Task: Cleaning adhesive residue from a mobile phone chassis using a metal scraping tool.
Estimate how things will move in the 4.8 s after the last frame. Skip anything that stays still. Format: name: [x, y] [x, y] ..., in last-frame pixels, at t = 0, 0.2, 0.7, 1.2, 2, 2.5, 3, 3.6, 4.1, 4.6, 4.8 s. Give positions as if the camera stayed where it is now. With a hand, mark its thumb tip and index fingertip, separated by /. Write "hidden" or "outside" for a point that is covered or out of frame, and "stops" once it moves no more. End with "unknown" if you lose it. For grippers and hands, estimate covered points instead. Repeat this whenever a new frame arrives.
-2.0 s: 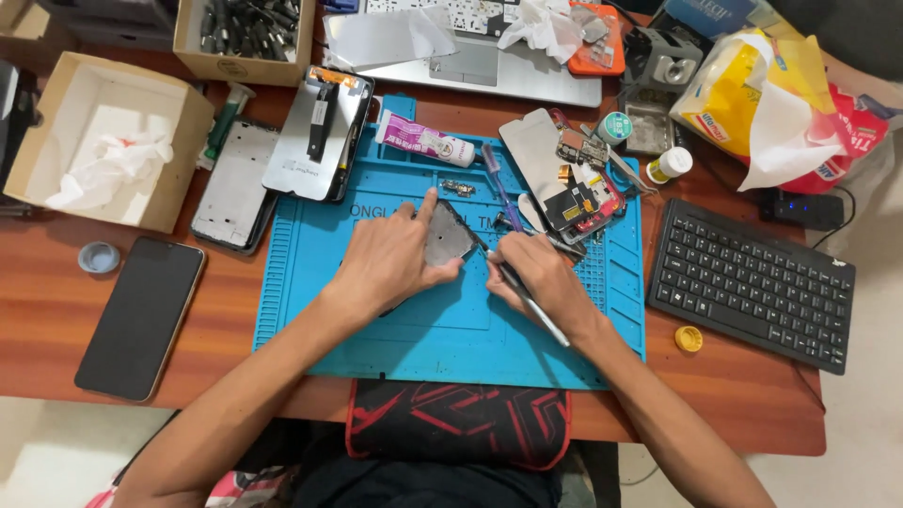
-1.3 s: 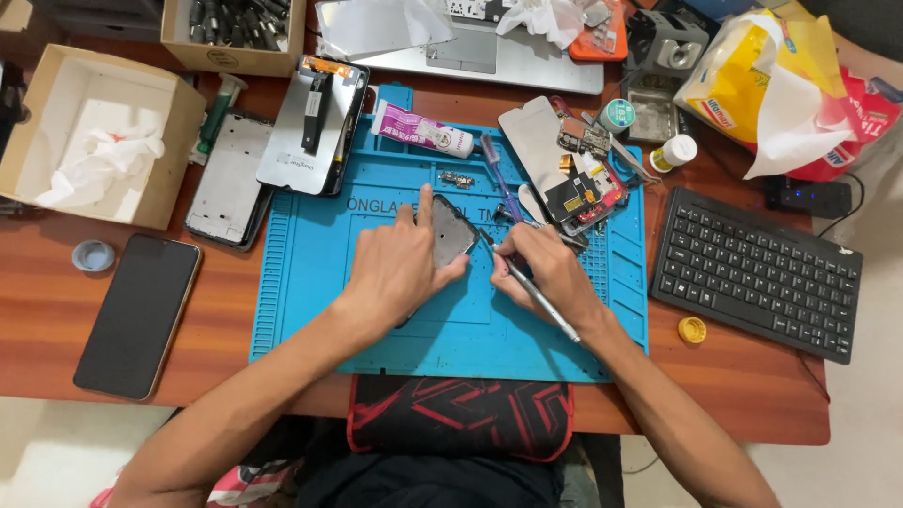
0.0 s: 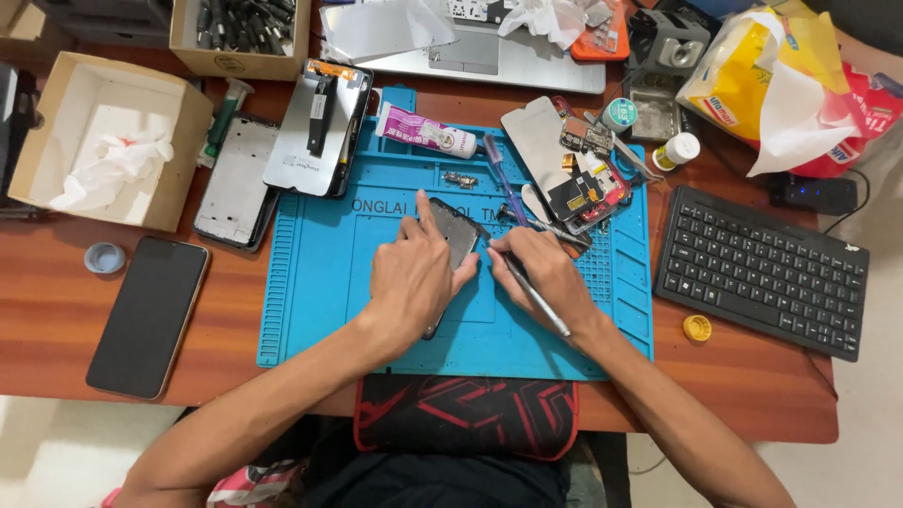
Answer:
gray phone chassis: [443, 262] [441, 260] [429, 252] [432, 252] [430, 270] [469, 285] [466, 284] [463, 284] [464, 281] [455, 278] [437, 268]
left hand: [479, 256]/[421, 198] [477, 255]/[420, 200] [472, 254]/[424, 193] [468, 251]/[425, 193] [455, 239]/[435, 178] [466, 238]/[454, 220] [463, 235]/[456, 217] [460, 233]/[457, 219] [463, 230]/[460, 212] [459, 227]/[456, 212] [466, 246]/[443, 202]

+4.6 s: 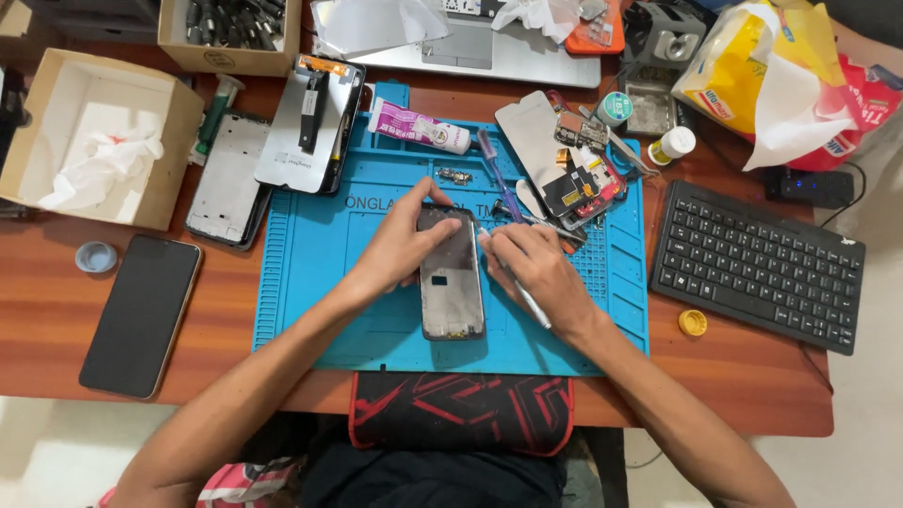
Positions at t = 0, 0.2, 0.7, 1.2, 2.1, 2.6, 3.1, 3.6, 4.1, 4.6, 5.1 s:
gray phone chassis: [450, 274] [432, 265] [424, 235] [438, 252] [417, 244] [437, 217] [430, 220] [433, 221] [436, 238] [437, 240] [426, 220]
metal scraping knife: [515, 279] [520, 278] [540, 270] [532, 282] [548, 262] [508, 269] stops
purple toothbrush: [505, 188] [505, 188] [505, 188] [505, 188] [505, 188] [505, 188] [511, 202] [536, 190] [511, 207] [507, 207] [509, 233]
left hand: [454, 223]/[451, 208] [460, 242]/[438, 198] [448, 265]/[427, 188] [449, 286]/[447, 239] [435, 280]/[468, 236] [463, 235]/[454, 141] [443, 190]/[450, 174] [420, 159]/[478, 190] [419, 161]/[488, 223] [391, 158]/[484, 203] [396, 146]/[469, 184]
right hand: [489, 249]/[491, 255] [493, 247]/[497, 256] [506, 236]/[506, 232] [495, 256]/[502, 259] [516, 232]/[516, 231] [505, 246]/[496, 242] [513, 226]/[519, 201] [559, 211]/[540, 179] [520, 226]/[499, 206] [514, 225]/[490, 207] [514, 250]/[494, 245]

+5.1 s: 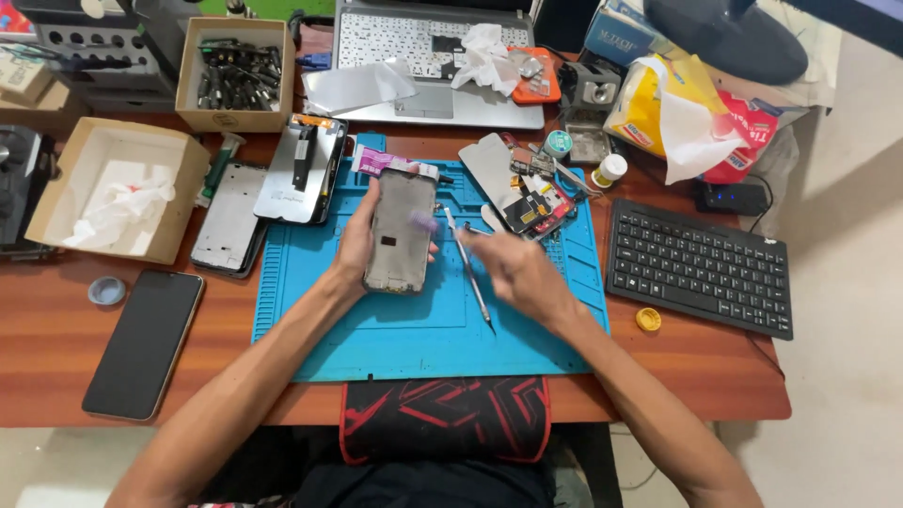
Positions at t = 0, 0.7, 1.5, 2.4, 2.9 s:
gray phone chassis: [401, 231] [410, 236] [403, 231] [375, 214] [379, 216]
purple toothbrush: [473, 240] [463, 240] [458, 237] [437, 268] [427, 276]
left hand: [372, 169]/[436, 201] [386, 185]/[440, 220] [377, 177]/[433, 208] [334, 163]/[401, 180] [341, 161]/[404, 182]
right hand: [479, 254]/[461, 251] [465, 250]/[442, 237] [471, 246]/[445, 234] [458, 272]/[436, 270] [449, 279]/[427, 278]

